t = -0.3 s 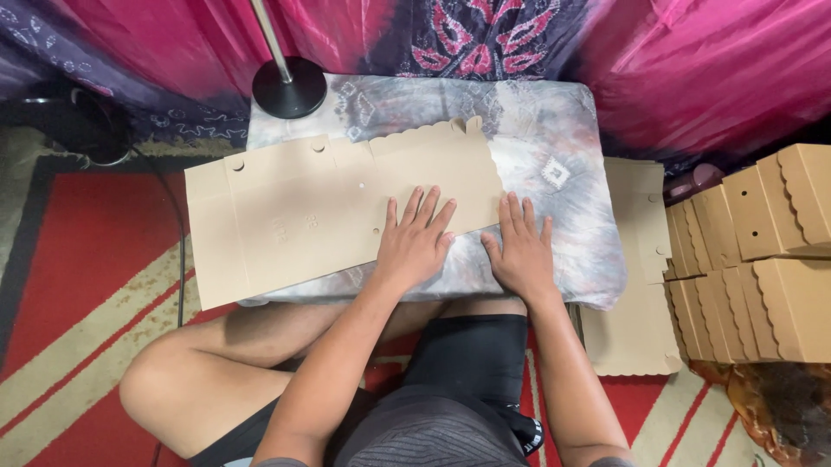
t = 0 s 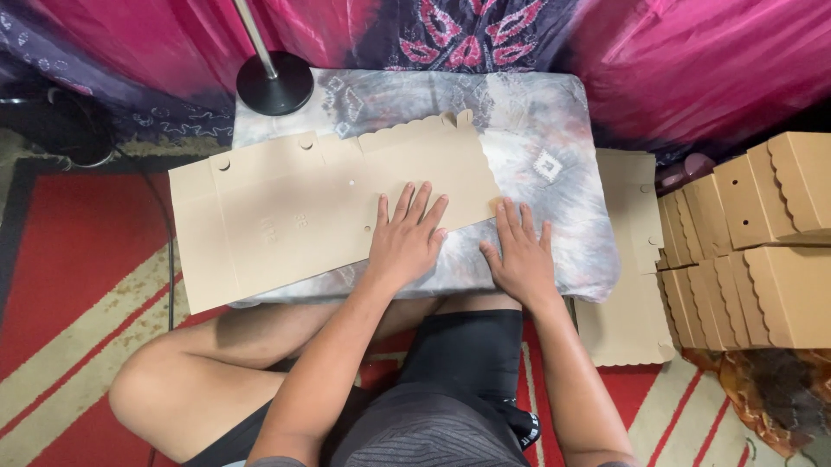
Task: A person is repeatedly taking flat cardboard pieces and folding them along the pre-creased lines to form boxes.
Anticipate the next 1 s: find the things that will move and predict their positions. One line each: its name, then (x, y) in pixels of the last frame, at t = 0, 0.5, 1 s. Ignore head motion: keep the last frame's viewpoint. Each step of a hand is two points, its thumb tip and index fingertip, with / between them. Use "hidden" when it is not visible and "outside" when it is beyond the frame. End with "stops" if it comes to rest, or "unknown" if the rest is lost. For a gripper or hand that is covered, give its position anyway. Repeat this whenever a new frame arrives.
right hand: (480, 243)/(499, 206) (471, 244)/(487, 207) (467, 246)/(482, 209)

